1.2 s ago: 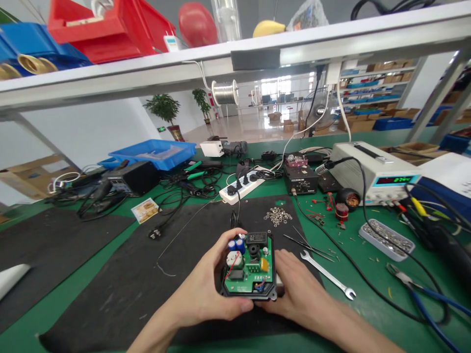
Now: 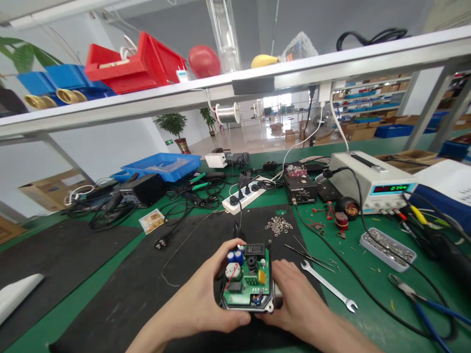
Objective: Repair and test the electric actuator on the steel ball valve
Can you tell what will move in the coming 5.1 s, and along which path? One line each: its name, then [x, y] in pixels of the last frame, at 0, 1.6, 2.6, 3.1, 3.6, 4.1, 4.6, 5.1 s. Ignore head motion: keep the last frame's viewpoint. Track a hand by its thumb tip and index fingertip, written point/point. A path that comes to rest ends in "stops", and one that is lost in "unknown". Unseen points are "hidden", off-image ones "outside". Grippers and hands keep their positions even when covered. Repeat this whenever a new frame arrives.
steel ball valve with black electric actuator: [247, 279] [248, 280] hidden [258, 285] [255, 285] [260, 286] [250, 283] [237, 290]
left hand: [246, 319]/[242, 243] [247, 319]/[240, 243] [213, 304]/[231, 235] [236, 202]/[232, 199] [234, 203]/[229, 200] [235, 202]/[231, 198] [229, 339]/[217, 252] [241, 339]/[222, 243]

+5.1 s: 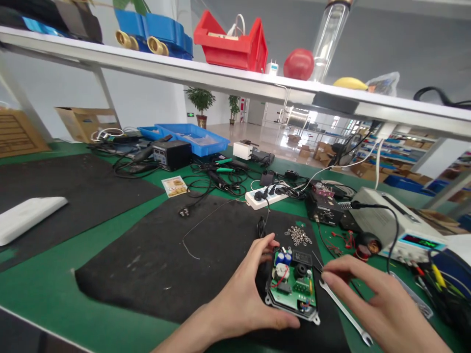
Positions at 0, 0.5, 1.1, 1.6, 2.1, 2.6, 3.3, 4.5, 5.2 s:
steel ball valve with black electric actuator: [293, 284] [290, 285] [290, 284] [287, 283] [288, 280] [288, 273] [291, 272] [296, 266] [301, 267]
left hand: [296, 332]/[275, 236] [294, 332]/[275, 238] [293, 330]/[280, 239] [292, 327]/[282, 239] [284, 320]/[284, 235] [286, 308]/[284, 230] [296, 299]/[283, 240] [295, 297]/[300, 236] [299, 296]/[306, 238]
right hand: [322, 281]/[320, 276] [302, 267]/[315, 279] [300, 263]/[313, 272] [302, 263]/[310, 275] [302, 265]/[292, 267] [303, 261]/[303, 268] [303, 262]/[298, 265] [308, 256]/[303, 262] [313, 256]/[307, 263]

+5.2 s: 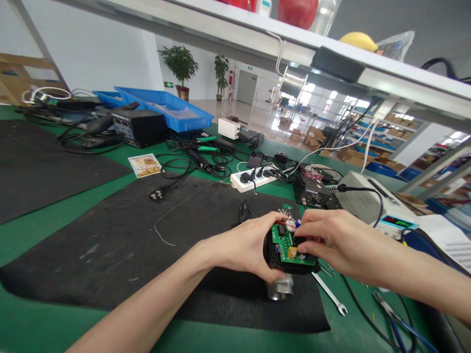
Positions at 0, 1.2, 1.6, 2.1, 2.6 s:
steel ball valve with black electric actuator: [287, 255] [283, 236] [288, 246] [290, 252] [292, 252]
left hand: [283, 285]/[294, 223] [287, 235]/[286, 205] [283, 265]/[289, 215] [283, 279]/[287, 219] [286, 284]/[286, 223]
right hand: [301, 243]/[294, 250] [301, 220]/[299, 205] [297, 255]/[297, 217] [304, 280]/[298, 222] [304, 280]/[298, 220]

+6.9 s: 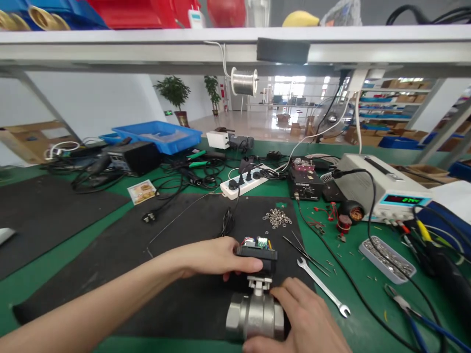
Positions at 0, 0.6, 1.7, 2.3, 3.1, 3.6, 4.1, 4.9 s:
left hand: [263, 266]/[251, 272] [266, 262]/[246, 250] [225, 252]/[221, 251] [269, 216]/[264, 212] [232, 270]/[235, 270] [238, 276]/[248, 276] [247, 280]/[250, 284] [247, 285]/[252, 282]
right hand: [249, 348]/[267, 304] [266, 338]/[268, 294] [289, 235]/[286, 238] [286, 224]/[285, 225] [279, 226]/[285, 226] [275, 232]/[279, 230] [282, 236]/[283, 237] [272, 286]/[271, 291]

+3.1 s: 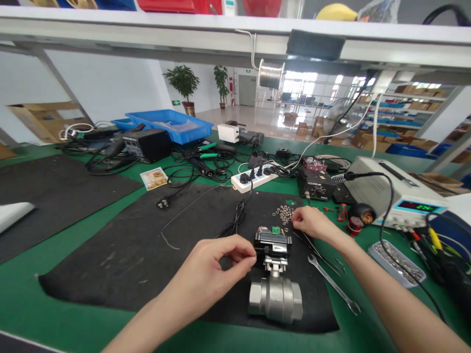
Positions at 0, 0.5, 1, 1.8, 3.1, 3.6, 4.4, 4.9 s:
left hand: [254, 259]/[256, 259] [256, 265]/[265, 266] [264, 271]/[267, 274] [266, 275]/[269, 273] [217, 294]/[227, 280] [215, 288]/[226, 280] [269, 319]/[283, 315] [261, 278]/[270, 278]
right hand: [290, 223]/[295, 223] [286, 228]/[289, 227] [296, 232]/[296, 233] [288, 278]/[287, 283] [285, 223]/[284, 224] [286, 221]/[287, 223] [270, 316]/[277, 314] [289, 278]/[286, 277]

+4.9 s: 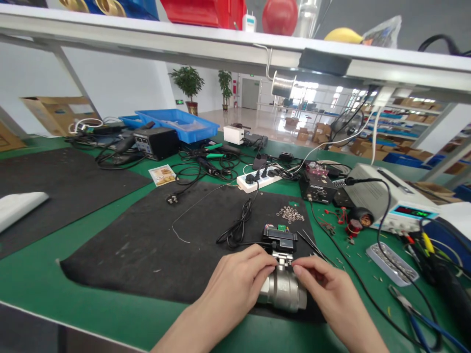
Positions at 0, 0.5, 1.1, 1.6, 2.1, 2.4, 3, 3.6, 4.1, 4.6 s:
left hand: [270, 268]/[279, 268] [274, 267]/[276, 268] [275, 272]/[280, 266] [272, 272]/[279, 264] [268, 266]/[279, 259] [274, 286]/[279, 264] [273, 290]/[274, 262] [266, 272]/[263, 257] [262, 246]/[267, 249] [288, 239]/[283, 236]
right hand: [297, 268]/[292, 269] [290, 264]/[291, 268] [290, 263]/[290, 273] [292, 262]/[290, 273] [293, 261]/[290, 270] [294, 260]/[298, 262] [297, 261]/[295, 264] [295, 259]/[293, 269] [279, 309]/[288, 274] [278, 308]/[291, 274]

